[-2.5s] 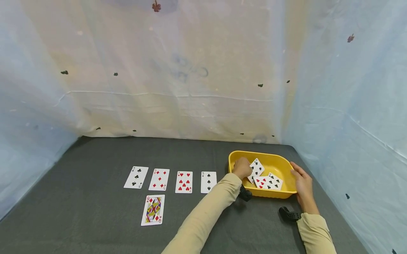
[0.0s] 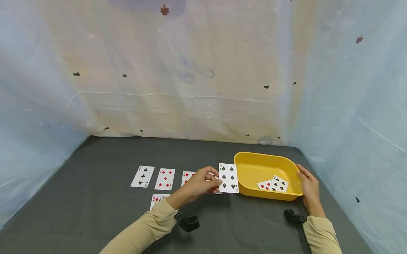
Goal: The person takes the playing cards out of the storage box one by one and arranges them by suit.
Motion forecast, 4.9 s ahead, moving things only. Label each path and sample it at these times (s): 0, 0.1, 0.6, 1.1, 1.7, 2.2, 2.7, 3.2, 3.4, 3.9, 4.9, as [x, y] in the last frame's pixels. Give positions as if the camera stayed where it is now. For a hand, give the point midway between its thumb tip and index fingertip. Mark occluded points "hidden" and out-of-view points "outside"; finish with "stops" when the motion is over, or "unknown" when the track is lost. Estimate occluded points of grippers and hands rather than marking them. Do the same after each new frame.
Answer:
six of spades card: hidden [225, 180] [216, 198] [214, 211] [215, 215] stops

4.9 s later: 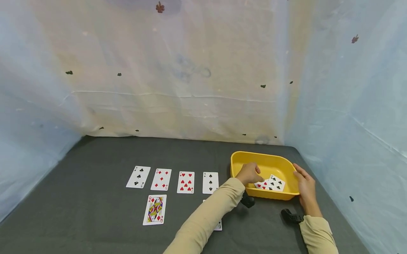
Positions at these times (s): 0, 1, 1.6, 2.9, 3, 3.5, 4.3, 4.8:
eight of hearts card: [264, 185] [264, 184] [262, 183] [263, 174] [263, 173] [263, 166] [261, 160] [255, 156]
left hand: [259, 179] [256, 184] [257, 184] [254, 172] [255, 171] [254, 166] [250, 161] [245, 161]

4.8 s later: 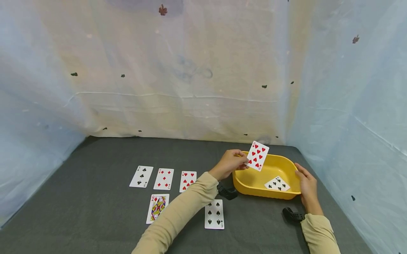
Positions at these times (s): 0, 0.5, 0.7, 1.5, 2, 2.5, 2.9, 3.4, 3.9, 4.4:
eight of hearts card: [257, 156] [248, 156] [241, 154] [209, 166] [192, 189] [186, 205] [187, 209] stops
left hand: [246, 161] [237, 159] [231, 160] [198, 176] [182, 195] [177, 209] [177, 213] [176, 215] [182, 203] [199, 190]

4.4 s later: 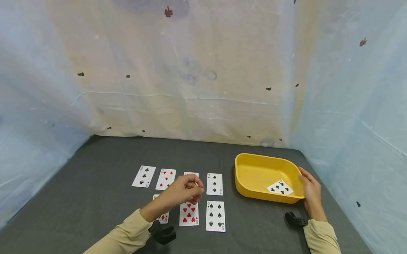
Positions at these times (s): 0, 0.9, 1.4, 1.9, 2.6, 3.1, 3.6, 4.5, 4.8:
six of clubs card: [280, 188] [280, 188] [280, 188] [280, 188] [281, 188] [281, 188] [280, 187] [276, 183] [273, 180]
left hand: [201, 192] [242, 176] [259, 176] [269, 180] [272, 188] [268, 189] [267, 185] [265, 184] [265, 181]

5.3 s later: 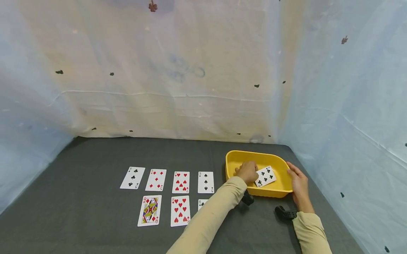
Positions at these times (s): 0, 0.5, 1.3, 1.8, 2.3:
six of clubs card: [265, 176] [266, 171] [262, 161] [256, 157] [246, 154]
left hand: [254, 176] [254, 172] [252, 166] [246, 163] [237, 160]

